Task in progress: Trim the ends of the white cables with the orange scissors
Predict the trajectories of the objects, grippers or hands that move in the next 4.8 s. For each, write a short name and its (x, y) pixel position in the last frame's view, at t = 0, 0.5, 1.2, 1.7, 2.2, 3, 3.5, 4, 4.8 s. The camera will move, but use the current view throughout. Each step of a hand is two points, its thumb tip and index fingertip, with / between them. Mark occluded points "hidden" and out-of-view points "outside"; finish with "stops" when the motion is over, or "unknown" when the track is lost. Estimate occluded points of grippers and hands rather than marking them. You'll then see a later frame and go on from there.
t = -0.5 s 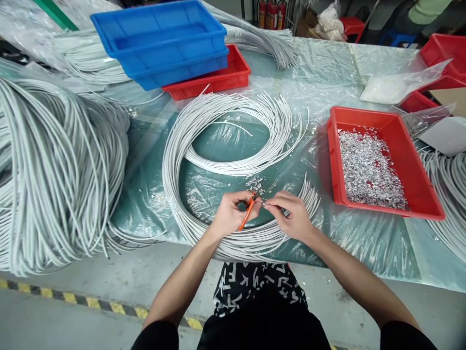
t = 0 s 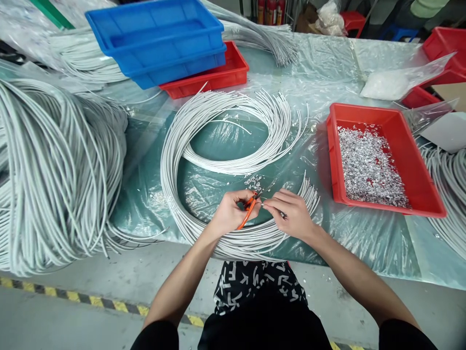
orange-handled scissors: (250, 206) (248, 206) (246, 207) (248, 206) (234, 194) (243, 195) (243, 196) (253, 192) (266, 186)
white cable: (263, 203) (261, 203) (261, 203) (261, 202) (274, 239) hidden hidden hidden hidden
white cable: hidden hidden hidden hidden hidden hidden (323, 206) (342, 221) (295, 180)
left hand: (262, 208)/(259, 209) (260, 206)/(259, 209) (260, 206)/(256, 209) (262, 207)/(255, 208) (244, 183)/(237, 197) (254, 191)/(249, 195) (255, 191)/(248, 196) (263, 186)/(256, 192) (278, 191)/(272, 192)
right hand: (266, 205)/(263, 210) (266, 204)/(262, 210) (265, 203)/(260, 210) (265, 206)/(260, 209) (277, 245)/(275, 250) (312, 271)/(312, 279) (326, 213)/(325, 203) (344, 223)/(345, 224) (296, 182)/(289, 190)

